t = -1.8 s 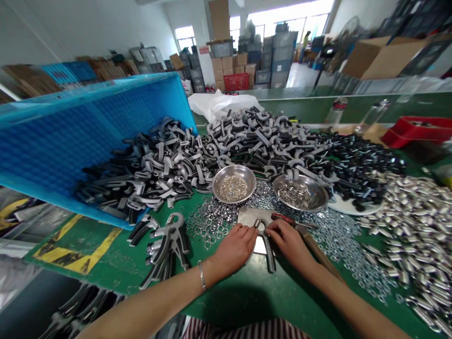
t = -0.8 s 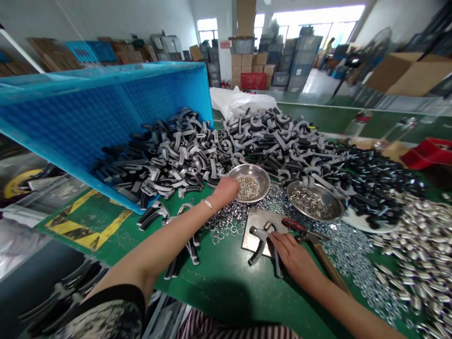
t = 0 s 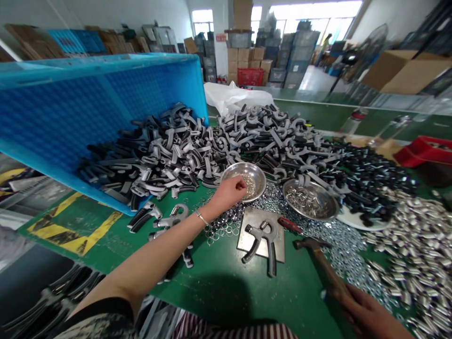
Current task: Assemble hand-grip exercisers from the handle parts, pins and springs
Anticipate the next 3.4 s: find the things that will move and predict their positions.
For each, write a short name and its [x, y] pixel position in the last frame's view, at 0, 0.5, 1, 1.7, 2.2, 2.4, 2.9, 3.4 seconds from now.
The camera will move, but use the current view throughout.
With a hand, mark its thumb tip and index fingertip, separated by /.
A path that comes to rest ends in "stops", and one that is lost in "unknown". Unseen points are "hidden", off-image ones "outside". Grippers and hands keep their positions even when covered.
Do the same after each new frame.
wooden-handled claw hammer: [326, 266] [323, 255] [318, 253] [311, 251] [328, 224] [297, 227] hidden hidden
grey and black hand-grip exerciser: [262, 242] [262, 242] [266, 241] [266, 243] [265, 242] [264, 243] [267, 245] [165, 248]
small metal rivet: [245, 185] [252, 224] [266, 221] hidden hidden hidden hidden hidden
left hand: [243, 190]/[244, 190] [254, 224]/[254, 221] [267, 219]/[267, 222] [269, 221]/[266, 223] [258, 234]/[261, 230] [258, 231]/[257, 232] [258, 238]/[255, 234] [178, 227]/[181, 222]
right hand: [342, 294]/[339, 288] [314, 276]/[310, 274] unknown

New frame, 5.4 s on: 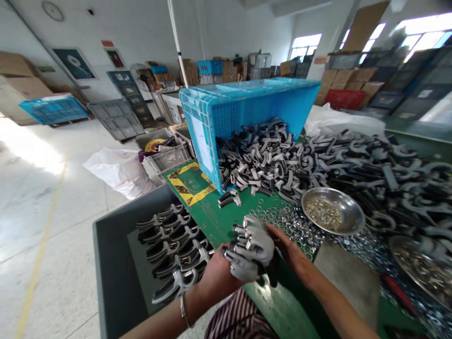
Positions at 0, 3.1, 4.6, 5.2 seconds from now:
bunch of assembled hand-grip exercisers: [249, 250] [197, 251] [202, 246] [202, 246]
silver spring: hidden hidden outside [348, 279]
left hand: [253, 272]/[249, 255] [200, 236]/[197, 239] outside [349, 273]/[341, 271]
right hand: [284, 241]/[263, 229] outside outside [358, 278]/[352, 282]

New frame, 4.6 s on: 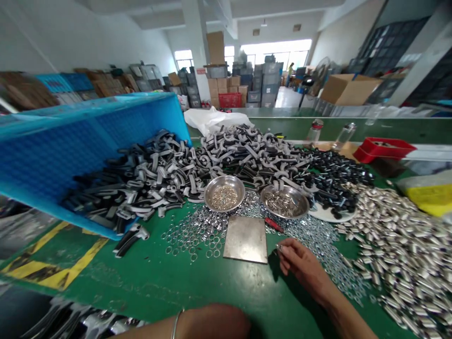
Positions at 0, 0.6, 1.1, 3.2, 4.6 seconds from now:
short-necked grey and black handle: hidden hidden hidden [231, 254] [193, 245]
silver spring: [279, 249] [229, 247] [233, 243] [251, 257] [190, 232]
left hand: outside [226, 242]/[227, 243] [228, 240]/[229, 243] [243, 263]/[236, 253] [198, 229]/[204, 235]
right hand: [284, 247]/[280, 249] [231, 242]/[233, 247] [237, 239]/[234, 243] [244, 261]/[247, 256] [224, 224]/[223, 228]

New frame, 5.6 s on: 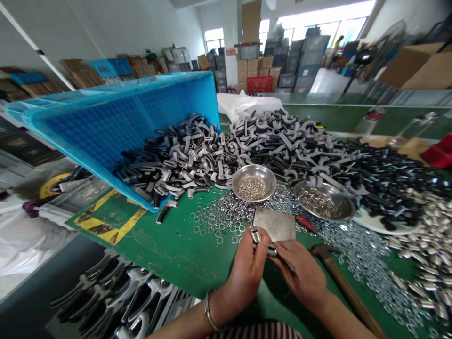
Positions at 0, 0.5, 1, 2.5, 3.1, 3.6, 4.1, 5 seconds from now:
wooden-handled claw hammer: [342, 284] [342, 284] [342, 284] [342, 284] [342, 284] [342, 284] [342, 284] [356, 277]
short-necked grey and black handle: [258, 247] [263, 234] [270, 240] [258, 247] [260, 254] [265, 243] [269, 253] [271, 233]
silver spring: [256, 235] [258, 217] [264, 220] [257, 233] [264, 244] [262, 229] [267, 242] hidden
black adjusting screw: hidden hidden hidden [267, 256] [272, 256] [277, 251] [273, 258] [275, 240]
left hand: [266, 238]/[269, 236] [268, 219]/[270, 226] [277, 222]/[280, 232] [266, 239]/[263, 244] [271, 246]/[270, 247] [265, 231]/[268, 233] [273, 241]/[276, 245] unknown
right hand: [276, 257]/[270, 248] [331, 239]/[324, 227] [371, 208]/[370, 207] [271, 256]/[271, 266] [273, 249]/[268, 279] [275, 253]/[277, 258] [280, 250]/[272, 273] [351, 300]/[346, 288]

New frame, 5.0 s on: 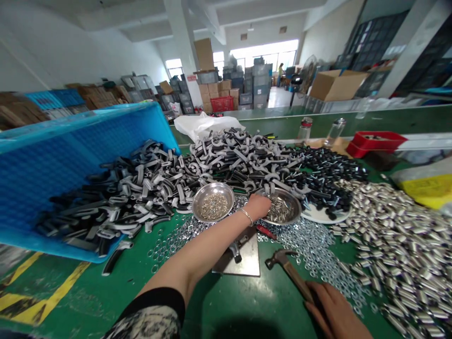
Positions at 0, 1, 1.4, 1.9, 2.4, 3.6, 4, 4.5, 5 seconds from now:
wooden-handled claw hammer: [297, 281] [283, 264] [270, 250] [302, 279] stops
short-necked grey and black handle: [233, 251] [236, 252] [233, 251] [230, 251] [228, 255] [263, 323] [239, 315] [237, 325] [239, 336]
hooked grey and black handle: hidden hidden hidden hidden hidden hidden [215, 302] [223, 296] [236, 294]
silver spring: hidden [245, 240] [244, 240] [243, 238] [245, 252] [258, 278] [240, 262] [237, 272] [249, 295]
right hand: [305, 302]/[303, 291] [278, 279]/[278, 264] [268, 265]/[259, 239] [255, 251]/[240, 241] [242, 250]/[241, 249] [254, 281]/[247, 297] [227, 277]/[236, 284] [227, 287]/[231, 293] [227, 313]/[220, 305]

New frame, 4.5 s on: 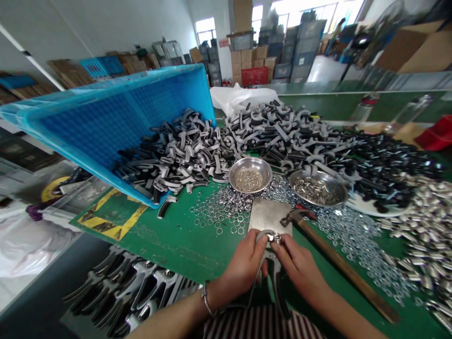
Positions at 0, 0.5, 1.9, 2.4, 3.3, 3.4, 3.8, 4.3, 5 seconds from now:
wooden-handled claw hammer: [333, 257] [333, 257] [333, 257] [333, 257] [333, 257] [333, 257] [345, 243] [320, 224] [327, 259]
short-necked grey and black handle: [276, 277] [279, 285] [273, 230] [273, 230] [273, 231] [272, 231] [273, 230] [280, 231] [268, 233]
hooked grey and black handle: [258, 254] [273, 255] [274, 218] [274, 218] [273, 213] [274, 211] [276, 214] [271, 216] [282, 234]
silver spring: [275, 238] [288, 258] [281, 218] [281, 218] [281, 218] [282, 218] [282, 218] hidden hidden
small metal pin: hidden hidden hidden [313, 179] [275, 214] [275, 214] [274, 215] hidden hidden
left hand: [267, 238]/[269, 244] [275, 268]/[274, 252] [306, 187]/[304, 190] [313, 182]/[312, 184] [275, 214]/[273, 215] [274, 214]/[273, 216] [275, 215]/[272, 217] [279, 234]/[280, 220] [275, 231]/[271, 212]
right hand: [273, 245]/[274, 251] [278, 263]/[268, 257] [313, 192]/[313, 191] [315, 185]/[311, 184] [289, 211]/[289, 216] [288, 211]/[286, 213] [344, 246]/[355, 250] [319, 228]/[314, 224] [312, 218]/[313, 219]

